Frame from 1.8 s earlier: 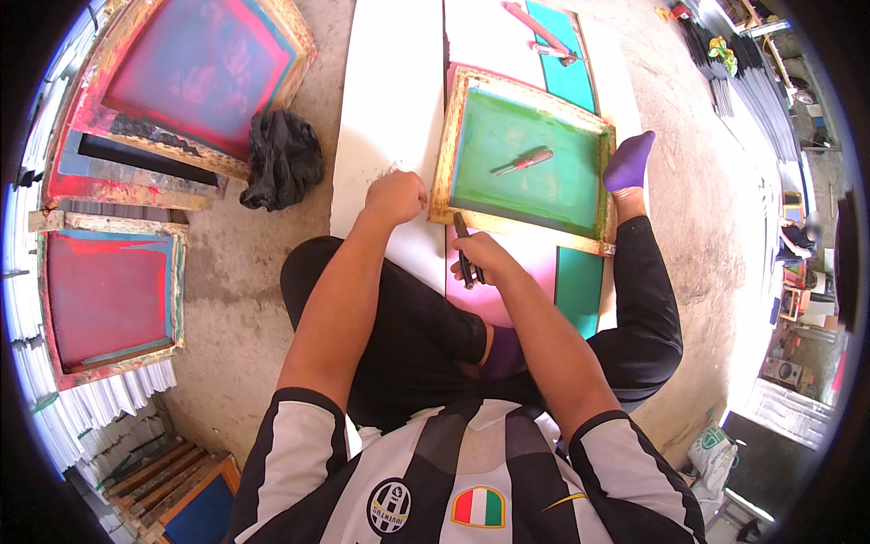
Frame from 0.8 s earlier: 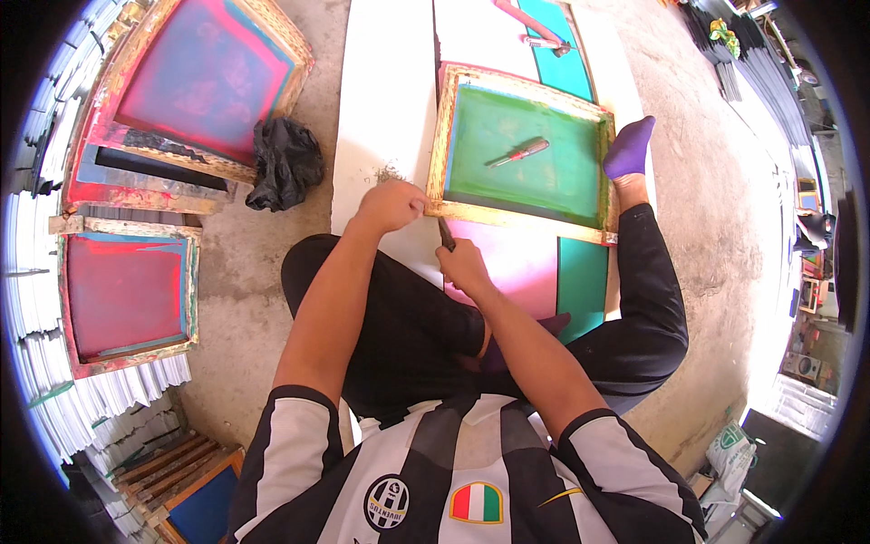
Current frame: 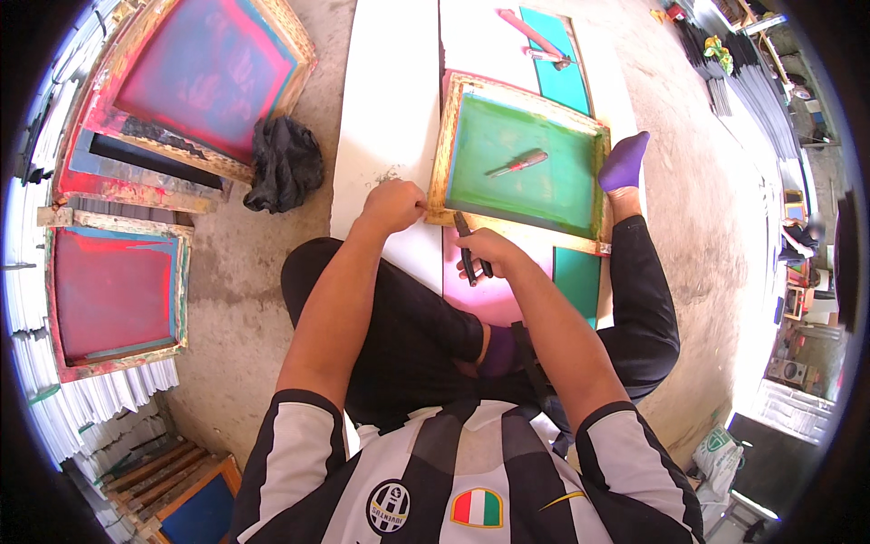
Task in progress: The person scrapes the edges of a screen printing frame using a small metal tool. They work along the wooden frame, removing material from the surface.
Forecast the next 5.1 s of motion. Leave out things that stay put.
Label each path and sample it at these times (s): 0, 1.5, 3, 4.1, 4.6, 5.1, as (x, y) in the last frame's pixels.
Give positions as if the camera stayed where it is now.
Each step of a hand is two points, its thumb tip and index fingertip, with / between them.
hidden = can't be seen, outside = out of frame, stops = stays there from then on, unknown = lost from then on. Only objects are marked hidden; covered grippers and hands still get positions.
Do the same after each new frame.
black-handled metal pliers: (469, 246) (444, 254) (471, 248) (425, 248) (431, 253) (448, 249)
left hand: (418, 212)/(419, 210) (424, 220)/(425, 217) (399, 204)/(396, 203) (416, 207)/(404, 216) (413, 207)/(397, 214) (410, 191)/(386, 194)
right hand: (455, 242)/(460, 253) (437, 256)/(440, 264) (460, 249)/(468, 259) (415, 253)/(422, 261) (415, 245)/(422, 262) (435, 243)/(441, 262)

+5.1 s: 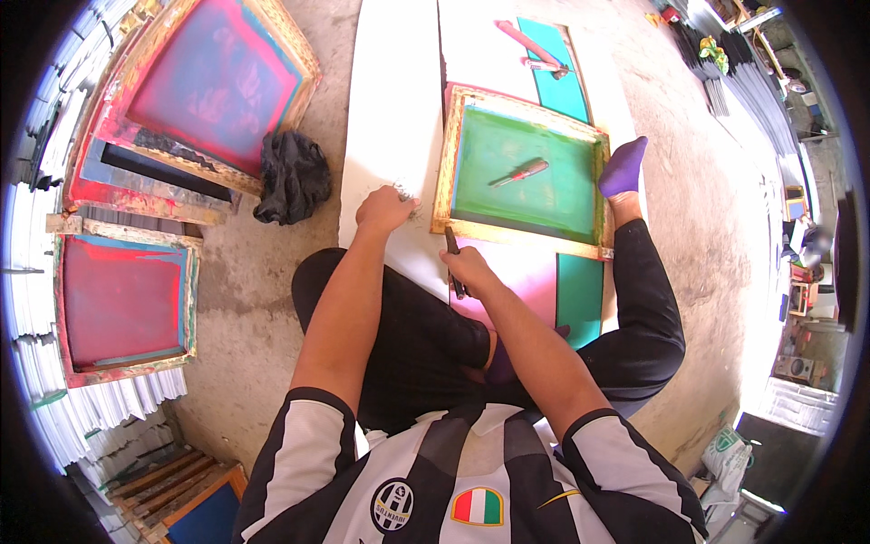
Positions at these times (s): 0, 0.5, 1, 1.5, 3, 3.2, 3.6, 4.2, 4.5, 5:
left hand: (416, 202)/(393, 206) (421, 204)/(401, 205) (432, 201)/(411, 207) (436, 207)/(420, 211) (437, 205)/(423, 210) (436, 208)/(426, 209) (436, 223)/(433, 224) (415, 195)/(404, 202) stops
right hand: (441, 253)/(448, 271) (445, 253)/(453, 272) (449, 256)/(456, 261) (446, 258)/(452, 274) (450, 266)/(453, 261) (451, 264)/(453, 261) (439, 274)/(440, 277) (436, 255)/(438, 264) (442, 257)/(445, 268) (446, 258)/(449, 268)

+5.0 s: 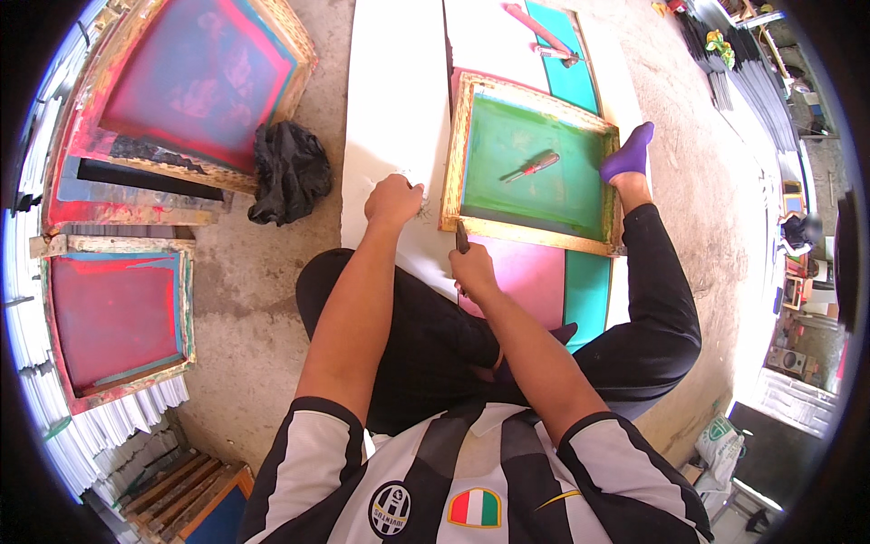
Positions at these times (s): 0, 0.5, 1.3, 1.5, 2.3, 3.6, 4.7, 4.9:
left hand: (418, 187)/(404, 194) (443, 206)/(428, 214) (428, 197)/(412, 200) (428, 197)/(416, 200) (431, 198)/(415, 203) (420, 190)/(406, 194) (416, 187)/(395, 196) (420, 185)/(399, 197)

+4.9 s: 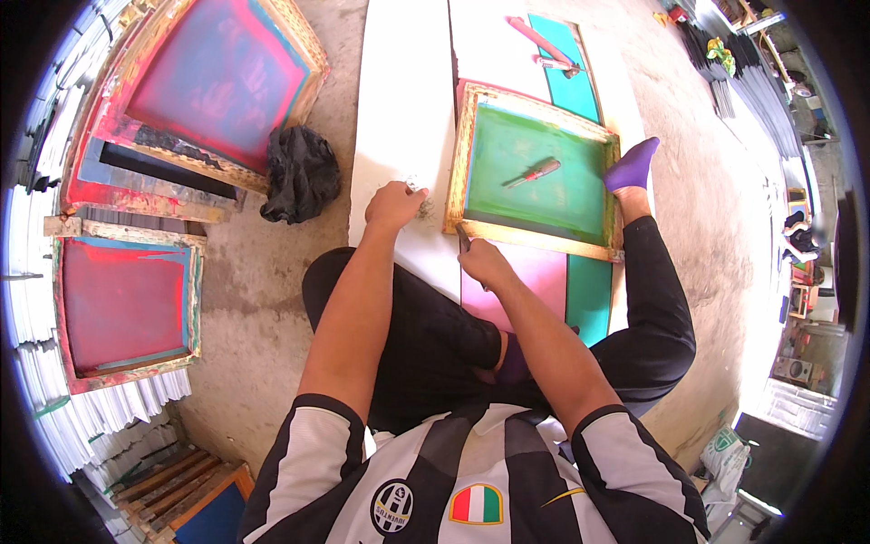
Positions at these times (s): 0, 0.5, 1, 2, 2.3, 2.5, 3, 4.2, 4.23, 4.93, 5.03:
black-handled metal pliers: (470, 253) (467, 250) (463, 252) (459, 255) (461, 252) (457, 253) (435, 251) (456, 255) (456, 256) (442, 258) (443, 263)
left hand: (424, 191)/(405, 203) (431, 190)/(411, 198) (435, 190)/(417, 200) (437, 216)/(423, 226) (442, 216)/(431, 226) (441, 215)/(434, 227) (419, 198)/(416, 208) (432, 200)/(422, 206) (431, 201)/(421, 206) (436, 219)/(426, 227) (430, 212)/(420, 221)
right hand: (465, 259)/(469, 265) (467, 256)/(469, 254) (463, 260)/(463, 252) (456, 259)/(458, 253) (458, 256)/(459, 250) (450, 257)/(452, 250) (422, 250)/(424, 256) (450, 258)/(452, 254) (450, 258)/(453, 253) (431, 260)/(431, 260) (431, 257)/(428, 259)

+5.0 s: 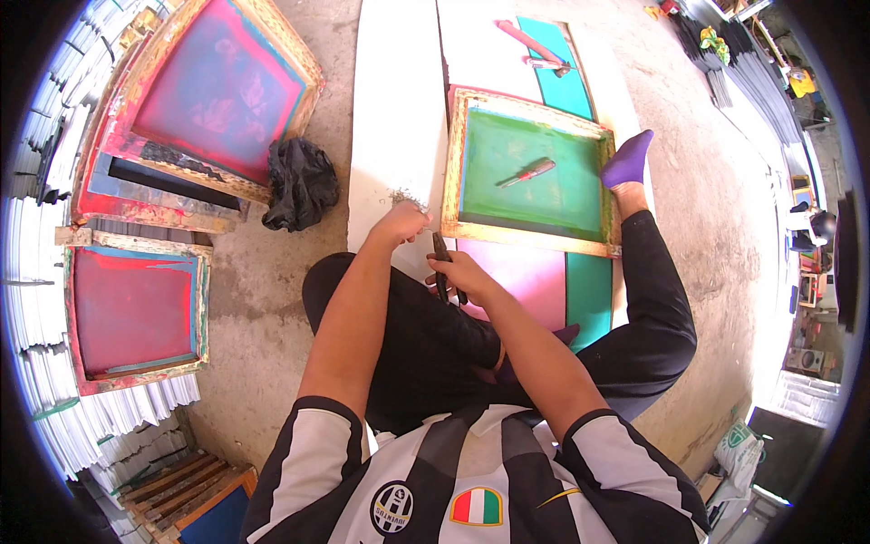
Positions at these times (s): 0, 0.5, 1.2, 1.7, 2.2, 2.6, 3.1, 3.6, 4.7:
black-handled metal pliers: (444, 265) (450, 265) (452, 257) (443, 259) (468, 255) (470, 255) (458, 258) (453, 255) (485, 251)
left hand: (430, 216)/(422, 225) (421, 199)/(412, 208) (422, 200)/(409, 204) (428, 219)/(421, 226) (424, 211)/(416, 216) (424, 211)/(414, 214) (431, 210)/(415, 217) (440, 222)/(433, 229) (417, 213)/(414, 210)
right hand: (431, 260)/(429, 262) (439, 248)/(430, 256) (443, 256)/(448, 262) (430, 260)/(433, 264) (455, 253)/(460, 264) (458, 255)/(464, 265) (451, 258)/(458, 261) (442, 260)/(451, 268) (466, 250)/(475, 260)

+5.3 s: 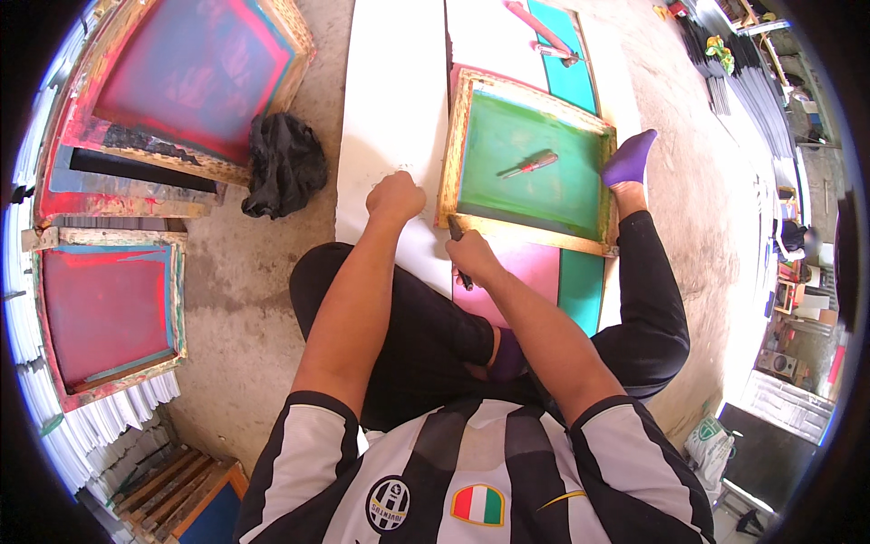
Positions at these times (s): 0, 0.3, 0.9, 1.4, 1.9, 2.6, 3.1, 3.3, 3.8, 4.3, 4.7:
black-handled metal pliers: (459, 248) (451, 244) (450, 256) (461, 250) (465, 247) (452, 253) (455, 254) (464, 250) (477, 243) (474, 247) (465, 247)
left hand: (417, 191)/(403, 193) (424, 195)/(411, 198) (425, 206)/(417, 213) (421, 193)/(400, 192) (432, 196)/(416, 199) (438, 211)/(426, 215) (435, 206)/(420, 212) (440, 206)/(424, 210) (442, 206)/(434, 210) (448, 203)/(441, 206) (445, 204)/(433, 206)
right hand: (452, 245)/(453, 254) (443, 245)/(448, 248) (432, 247)/(434, 260) (448, 243)/(451, 258) (456, 243)/(455, 254) (441, 250)/(441, 261) (440, 250)/(443, 261) (451, 248)/(454, 261) (472, 248)/(477, 256) (467, 244)/(474, 254) (458, 243)/(465, 249)

